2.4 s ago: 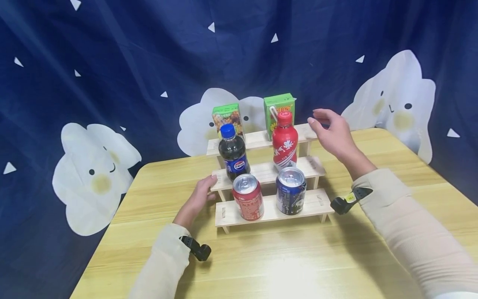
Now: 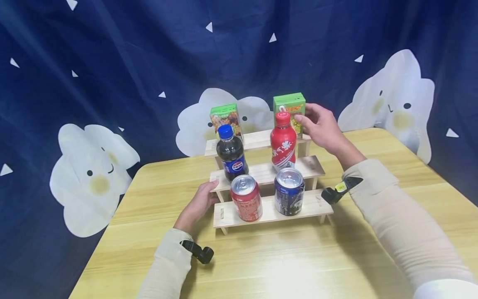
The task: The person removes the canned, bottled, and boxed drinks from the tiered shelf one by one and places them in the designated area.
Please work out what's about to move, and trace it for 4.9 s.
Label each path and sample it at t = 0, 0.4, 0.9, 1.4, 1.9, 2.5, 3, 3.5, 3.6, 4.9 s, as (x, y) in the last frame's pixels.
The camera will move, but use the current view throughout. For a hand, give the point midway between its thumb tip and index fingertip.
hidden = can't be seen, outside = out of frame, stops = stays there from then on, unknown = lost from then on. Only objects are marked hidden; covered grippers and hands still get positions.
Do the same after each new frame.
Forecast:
green drink carton with yellow flowers: (290, 115) (298, 115) (308, 114) (319, 114) (332, 112) (346, 127) (348, 147) (348, 157) (347, 158) (345, 165)
right hand: (296, 111) (305, 110) (316, 109) (327, 108) (340, 108) (355, 123) (358, 143) (358, 153) (358, 155) (365, 150)

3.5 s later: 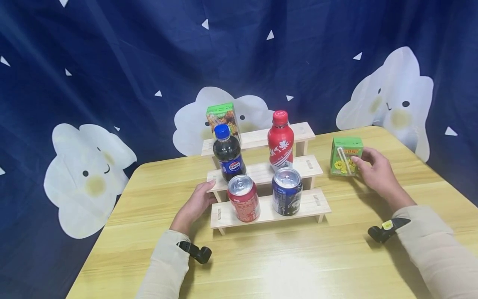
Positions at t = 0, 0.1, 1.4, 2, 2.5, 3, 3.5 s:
right hand: (356, 152) (356, 154) (363, 149) (350, 130) (318, 102) (278, 97) (250, 99)

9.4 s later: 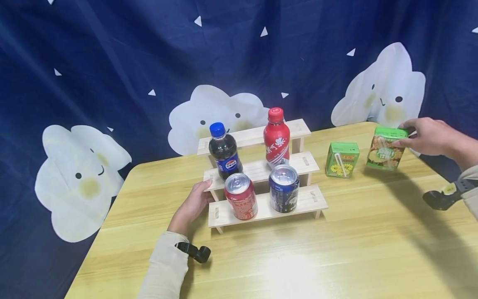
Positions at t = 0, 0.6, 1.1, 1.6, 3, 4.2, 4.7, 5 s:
green and brown drink carton: (387, 149) (389, 161) (389, 162) (394, 160) stops
red drink bottle: (277, 139) (277, 139) (277, 139) (277, 139) (277, 139) (283, 139) (296, 139) (304, 139)
right hand: (398, 138) (400, 151) (400, 150) (380, 131) (289, 137) (284, 138) (297, 138) (305, 138)

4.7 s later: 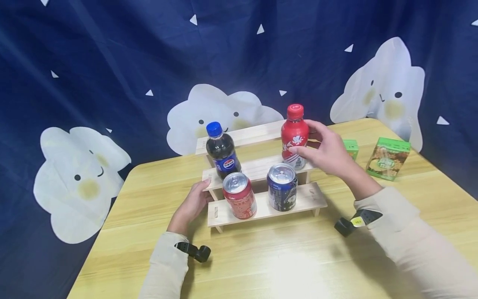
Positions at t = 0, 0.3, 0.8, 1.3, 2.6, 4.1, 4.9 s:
red drink bottle: (294, 137) (302, 137) (322, 134) (338, 141) (346, 165) stops
right hand: (295, 136) (303, 136) (323, 132) (338, 140) (349, 163) (352, 134) (299, 124)

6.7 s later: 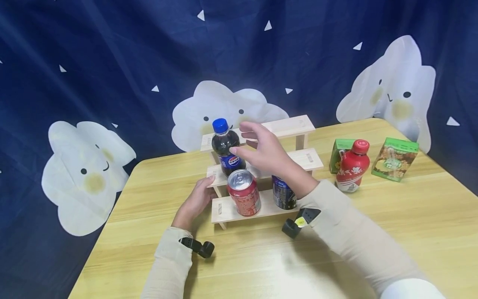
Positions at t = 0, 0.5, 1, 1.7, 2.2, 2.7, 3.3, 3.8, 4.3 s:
Pepsi bottle with blue cap: (227, 147) (226, 147) (227, 147) (235, 146) (243, 146) (253, 146) (271, 141) (289, 138) (303, 138)
right hand: (234, 136) (225, 139) (225, 140) (233, 139) (241, 138) (252, 136) (272, 133) (290, 131) (305, 129)

